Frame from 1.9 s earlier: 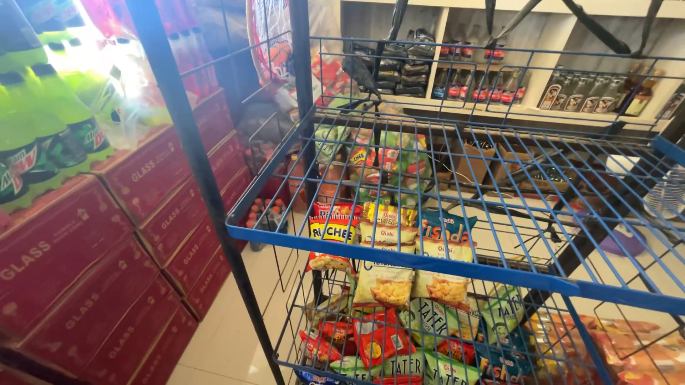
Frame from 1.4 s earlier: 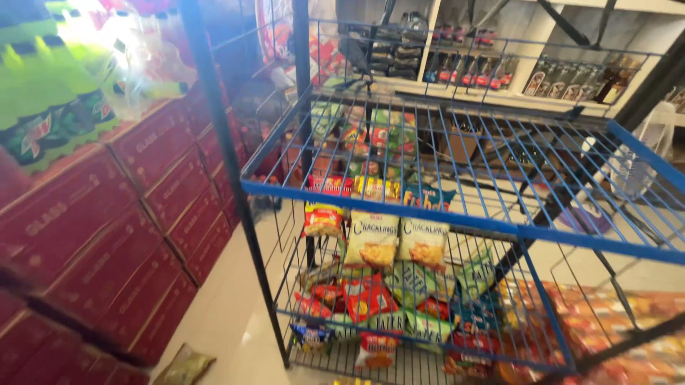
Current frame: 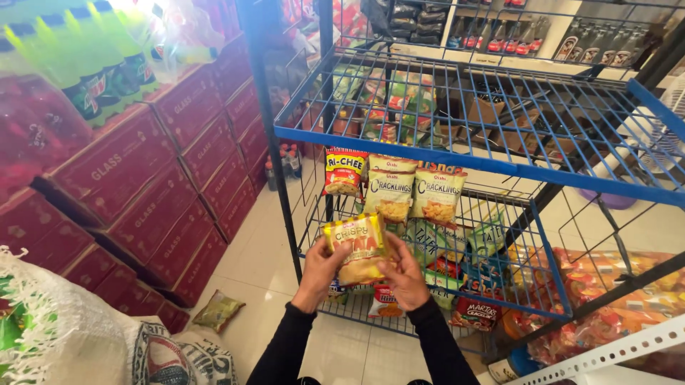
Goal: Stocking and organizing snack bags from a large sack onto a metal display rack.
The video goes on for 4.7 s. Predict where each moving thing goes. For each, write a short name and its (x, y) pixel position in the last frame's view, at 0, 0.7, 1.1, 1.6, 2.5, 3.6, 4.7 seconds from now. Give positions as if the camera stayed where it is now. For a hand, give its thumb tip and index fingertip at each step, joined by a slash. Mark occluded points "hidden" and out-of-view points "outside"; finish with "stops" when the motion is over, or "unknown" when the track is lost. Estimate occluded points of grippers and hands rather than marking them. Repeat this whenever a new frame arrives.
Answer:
yellow Crispy Patata snack bag: (356, 249) (339, 202) (342, 185) (347, 179) (344, 181) stops
left hand: (344, 245)/(344, 233) (338, 211)/(334, 197) (331, 193)/(332, 187) (337, 194)/(330, 178) (337, 181)/(330, 173) (332, 189)/(327, 182) (369, 205)/(367, 200)
right hand: (381, 265)/(384, 235) (366, 202)/(367, 188) (350, 199)/(357, 184) (348, 213)/(345, 197) (343, 224)/(343, 207) (354, 176)/(364, 168) (399, 211)/(409, 202)

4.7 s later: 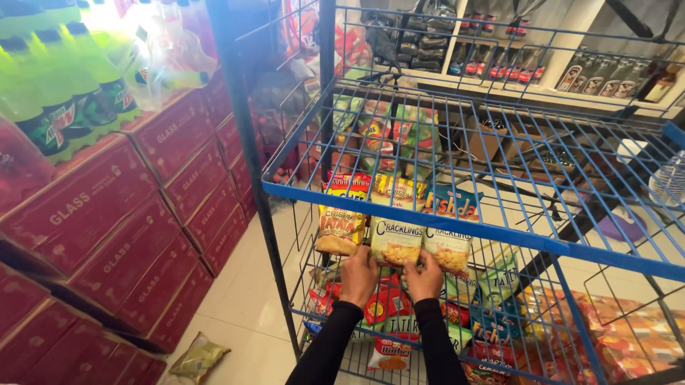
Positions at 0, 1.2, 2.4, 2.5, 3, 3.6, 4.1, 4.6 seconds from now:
left hand: (372, 256)/(370, 250) (335, 249)/(324, 244) (341, 247)/(316, 222) (342, 248)/(317, 223) outside/(297, 363) unknown
right hand: (406, 259)/(416, 248) (341, 206)/(339, 198) (363, 180)/(364, 179) (366, 178)/(367, 176) (314, 351)/(308, 331) outside outside unknown

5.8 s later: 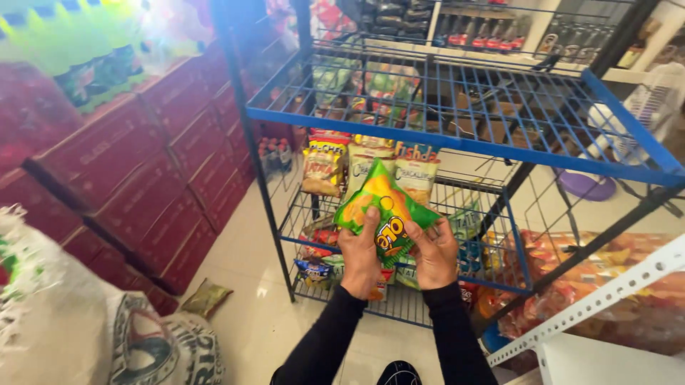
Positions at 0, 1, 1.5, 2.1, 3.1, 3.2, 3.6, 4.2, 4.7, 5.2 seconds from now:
green Oishi Ole snack bag: (383, 212) (400, 235) (395, 229) (429, 219) (456, 182) (456, 177) (451, 173) stops
left hand: (374, 210)/(374, 200) (390, 232)/(391, 213) (389, 207)/(391, 209) (408, 197)/(413, 204) (436, 194)/(430, 178) (442, 197)/(439, 182) (443, 198)/(443, 183) (444, 195)/(438, 175) (438, 150)/(440, 145) (440, 147)/(441, 143)
right hand: (410, 226)/(418, 211) (408, 222)/(419, 190) (406, 219)/(406, 209) (451, 208)/(444, 205) (473, 184)/(471, 183) (473, 180)/(472, 176) (467, 177)/(464, 179) (463, 174)/(458, 177) (463, 176)/(460, 174) (450, 177)/(459, 166)

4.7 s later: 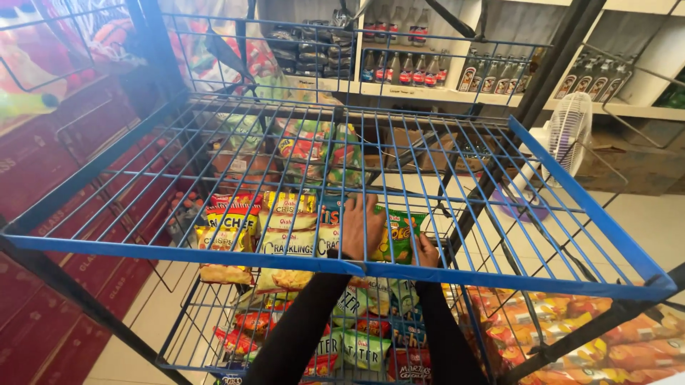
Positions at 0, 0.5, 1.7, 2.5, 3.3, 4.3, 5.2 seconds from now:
green Oishi Ole snack bag: (398, 236) (397, 237) (397, 221) stops
left hand: (378, 221)/(379, 213) (380, 214)/(381, 209) (382, 253)/(378, 240) unknown
right hand: (413, 235)/(409, 232) (398, 245)/(406, 228) (427, 245)/(424, 238) outside unknown

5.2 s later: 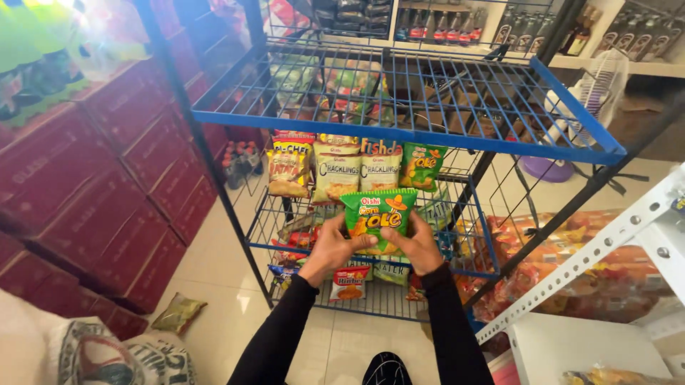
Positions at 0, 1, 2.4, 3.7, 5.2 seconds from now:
green Oishi Ole snack bag: (379, 219) (423, 180) (421, 163) (424, 163) hidden
left hand: (376, 240)/(371, 217) (415, 199)/(405, 191) (405, 189)/(405, 191) (410, 187)/(406, 175) outside
right hand: (385, 229)/(387, 209) (431, 200)/(434, 188) (430, 187)/(432, 180) (434, 176)/(436, 172) unknown

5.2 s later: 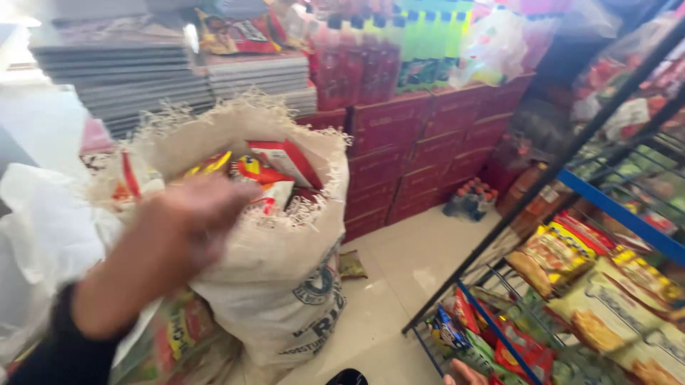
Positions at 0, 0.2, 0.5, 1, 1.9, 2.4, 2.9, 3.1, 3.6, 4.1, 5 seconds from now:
red and white Rinbee snack bag: (121, 182) (121, 182) (121, 182) (100, 198) (240, 129) (490, 193) (520, 295) (510, 320) (540, 313) (540, 273) (543, 262)
left hand: (236, 218)/(257, 201) (132, 141)/(150, 133) (130, 188)/(156, 176) (127, 194)/(145, 174) (283, 150)/(290, 112) (459, 191)/(454, 108) (499, 288)/(502, 274) (507, 310)/(510, 293) (526, 310)/(533, 299) (524, 270)/(529, 261) (521, 254)/(523, 233)

